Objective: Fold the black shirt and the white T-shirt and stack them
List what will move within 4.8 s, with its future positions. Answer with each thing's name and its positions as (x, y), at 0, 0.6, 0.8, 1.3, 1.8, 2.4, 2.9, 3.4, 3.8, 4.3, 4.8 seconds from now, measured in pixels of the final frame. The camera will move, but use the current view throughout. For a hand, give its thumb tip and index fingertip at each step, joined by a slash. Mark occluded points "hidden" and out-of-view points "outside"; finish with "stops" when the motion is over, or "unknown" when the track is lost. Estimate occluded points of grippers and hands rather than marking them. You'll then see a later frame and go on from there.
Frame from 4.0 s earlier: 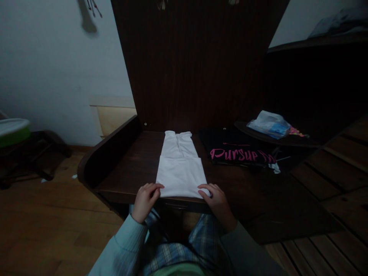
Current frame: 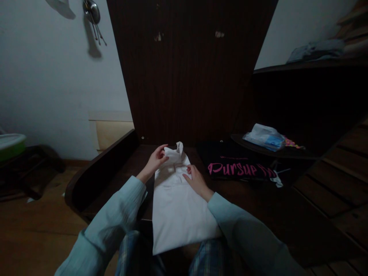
white T-shirt: (178, 200) (183, 207) (181, 206) (175, 179) (172, 179) (174, 183) (174, 182) (174, 183) (175, 184) (169, 176) (167, 178)
left hand: (169, 158)/(168, 145) (161, 207)/(169, 199) (161, 208)/(168, 198) (162, 180)/(166, 175) unknown
right hand: (185, 173)/(185, 167) (193, 182)/(187, 175) (198, 205)/(194, 200) (190, 178)/(185, 179) (194, 160)/(189, 161) (193, 197)/(187, 193) (202, 196)/(192, 198) (182, 208)/(178, 205) (172, 221)/(169, 220) (187, 203)/(184, 205) (185, 195)/(188, 197)

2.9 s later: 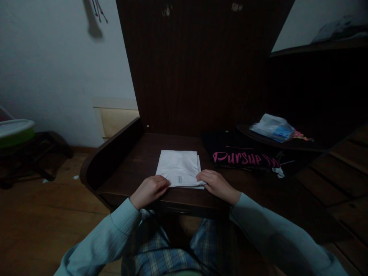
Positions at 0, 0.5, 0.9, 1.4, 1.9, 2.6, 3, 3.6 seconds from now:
white T-shirt: (179, 169) (179, 170) (179, 172) (175, 164) (172, 166) (174, 168) stops
left hand: (168, 187)/(172, 186) (167, 165)/(171, 161) (167, 159)/(168, 155) (164, 162)/(159, 169) (152, 171)/(151, 174) (155, 180)/(150, 184) stops
right hand: (206, 182)/(196, 184) (186, 192)/(183, 189) (177, 202)/(174, 201) (192, 188)/(188, 190) (190, 181)/(192, 183) (195, 179)/(197, 182) (195, 187)/(194, 181) (197, 184)/(200, 181)

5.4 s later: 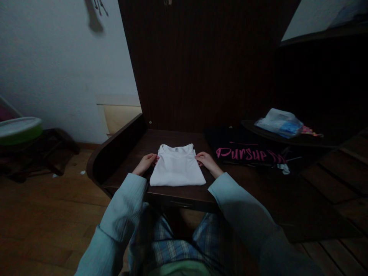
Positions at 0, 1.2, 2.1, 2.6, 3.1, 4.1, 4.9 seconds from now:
right hand: (194, 158)/(197, 158) (191, 161)/(195, 160) (195, 158)/(198, 160) (196, 163)/(199, 161) (196, 162)/(200, 160) (197, 169)/(201, 166) (198, 168)/(203, 165)

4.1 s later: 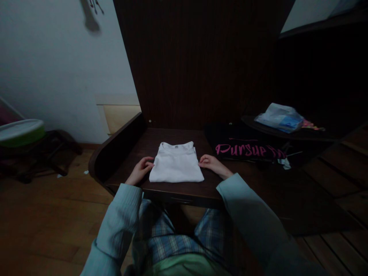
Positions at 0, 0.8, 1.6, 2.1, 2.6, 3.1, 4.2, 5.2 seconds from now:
left hand: (154, 166)/(153, 160) (151, 165)/(149, 161) (152, 170)/(152, 162) (150, 169)/(149, 164) (157, 154)/(156, 152) (160, 146)/(159, 148) (162, 149)/(159, 149) (158, 150)/(157, 149)
right hand: (197, 165)/(201, 163) (199, 164)/(204, 162) (198, 168)/(202, 165) (200, 166)/(205, 163) (195, 150)/(198, 150) (192, 149)/(195, 149) (191, 150)/(193, 149) (193, 151)/(197, 148)

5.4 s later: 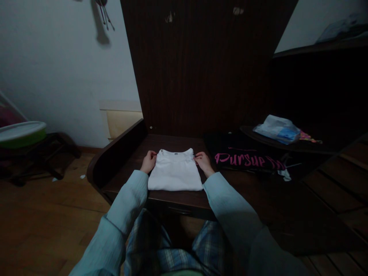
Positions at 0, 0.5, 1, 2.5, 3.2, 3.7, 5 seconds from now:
left hand: (156, 157)/(156, 155) (155, 156)/(155, 155) (157, 157)/(156, 155) (157, 153)/(160, 149) (156, 155)/(155, 160) (156, 156)/(156, 158) (156, 158)/(155, 164)
right hand: (194, 159)/(196, 156) (193, 159)/(197, 156) (193, 160)/(195, 157) (191, 155)/(189, 150) (197, 156)/(196, 154) (196, 159)/(196, 155) (197, 160)/(196, 161)

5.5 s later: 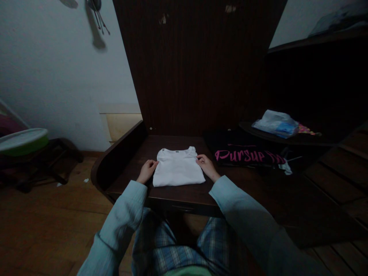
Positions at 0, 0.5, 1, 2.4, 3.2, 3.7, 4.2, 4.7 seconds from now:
left hand: (157, 162)/(156, 167) (157, 166)/(155, 174) (156, 170)/(153, 177) (155, 182)/(153, 187) (153, 184)/(151, 183) (172, 161)/(169, 155) (176, 164)/(177, 158) (172, 160)/(168, 157)
right hand: (197, 160)/(197, 159) (200, 163)/(199, 163) (200, 168)/(201, 165) (202, 178)/(201, 171) (202, 177)/(203, 178) (177, 164)/(181, 156) (178, 167)/(176, 159) (179, 160)/(182, 151)

